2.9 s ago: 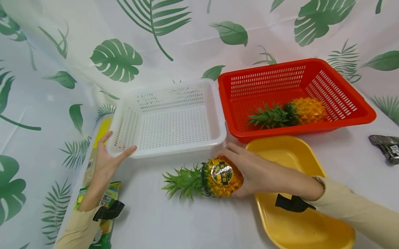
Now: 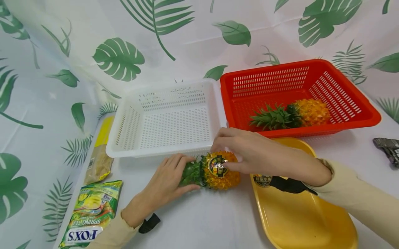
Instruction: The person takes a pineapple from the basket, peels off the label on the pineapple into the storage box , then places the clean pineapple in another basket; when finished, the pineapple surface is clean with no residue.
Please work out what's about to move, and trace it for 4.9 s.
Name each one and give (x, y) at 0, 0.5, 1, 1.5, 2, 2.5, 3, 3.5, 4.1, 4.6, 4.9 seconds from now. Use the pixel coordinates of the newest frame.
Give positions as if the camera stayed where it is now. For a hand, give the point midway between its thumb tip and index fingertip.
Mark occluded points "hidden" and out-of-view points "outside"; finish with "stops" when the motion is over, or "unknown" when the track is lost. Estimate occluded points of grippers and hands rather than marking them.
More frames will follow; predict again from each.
round black and gold label sticker: (218, 166) (217, 164) (217, 165) (218, 167) (229, 171) (276, 173) (287, 188) (292, 196) stops
right hand: (225, 162) (222, 166) (221, 167) (221, 167) (239, 173) (287, 173) (288, 186) (289, 191) stops

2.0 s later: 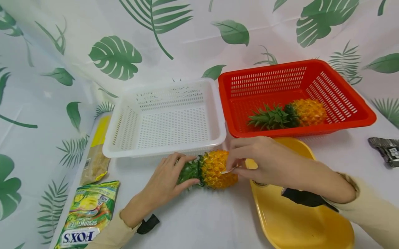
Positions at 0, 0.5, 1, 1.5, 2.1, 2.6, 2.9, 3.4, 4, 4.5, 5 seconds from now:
round black and gold label sticker: (228, 171) (275, 173) (285, 187) (291, 195) (289, 192) (288, 192) (288, 194) stops
right hand: (238, 173) (285, 173) (286, 185) (287, 190) (288, 190) (290, 188) (289, 189) (288, 188) (287, 187) (244, 168) (227, 173)

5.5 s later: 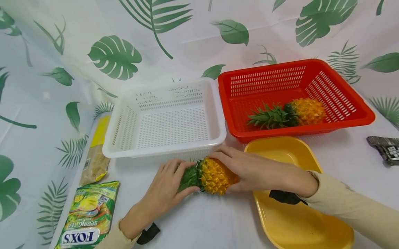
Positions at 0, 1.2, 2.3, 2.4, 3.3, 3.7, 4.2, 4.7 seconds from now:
pineapple: (208, 176) (208, 176) (257, 163) (274, 155) (299, 89) (296, 78) (288, 80) (280, 86)
left hand: (204, 175) (205, 175) (182, 159) (188, 160) (254, 142) (253, 128) (250, 123) (250, 122)
right hand: (222, 173) (221, 177) (273, 163) (290, 155) (323, 88) (315, 78) (304, 78) (295, 83)

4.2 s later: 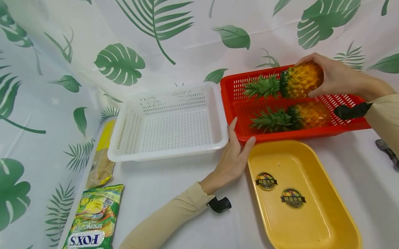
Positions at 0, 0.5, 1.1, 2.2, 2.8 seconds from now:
pineapple: (291, 83) (282, 89) (283, 89) (280, 95) (281, 97)
right hand: (307, 80) (298, 85) (301, 83) (299, 91) (286, 84)

